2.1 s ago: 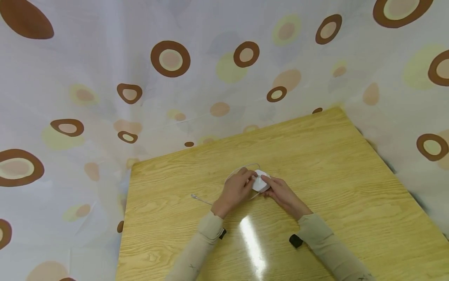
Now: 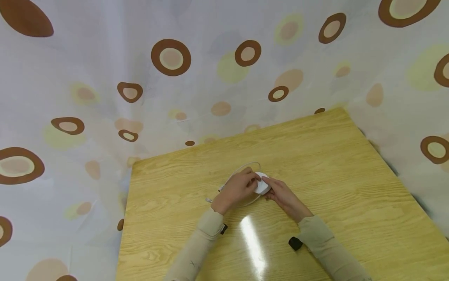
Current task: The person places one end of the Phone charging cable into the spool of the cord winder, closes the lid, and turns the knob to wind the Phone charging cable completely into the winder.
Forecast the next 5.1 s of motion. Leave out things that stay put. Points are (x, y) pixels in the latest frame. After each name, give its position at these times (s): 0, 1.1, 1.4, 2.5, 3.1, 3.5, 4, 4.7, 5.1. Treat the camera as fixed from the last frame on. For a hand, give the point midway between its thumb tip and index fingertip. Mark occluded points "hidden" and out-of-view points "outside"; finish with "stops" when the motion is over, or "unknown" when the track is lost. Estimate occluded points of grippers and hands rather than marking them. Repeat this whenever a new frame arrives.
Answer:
left hand: (262, 179) (261, 183) (260, 184) (260, 183) (258, 186) (259, 184) (260, 186) (258, 188) (259, 185)

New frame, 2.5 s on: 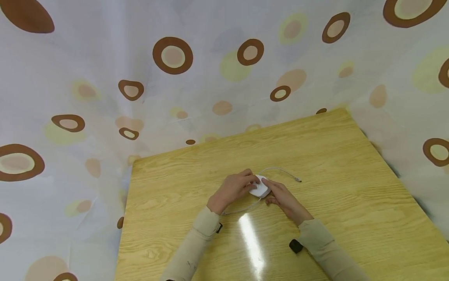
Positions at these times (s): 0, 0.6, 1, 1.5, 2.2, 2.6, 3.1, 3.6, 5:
white phone charging cable: (255, 204) (255, 204) (257, 204) (258, 206) (260, 204) (261, 204) (261, 204) (262, 204) (250, 194)

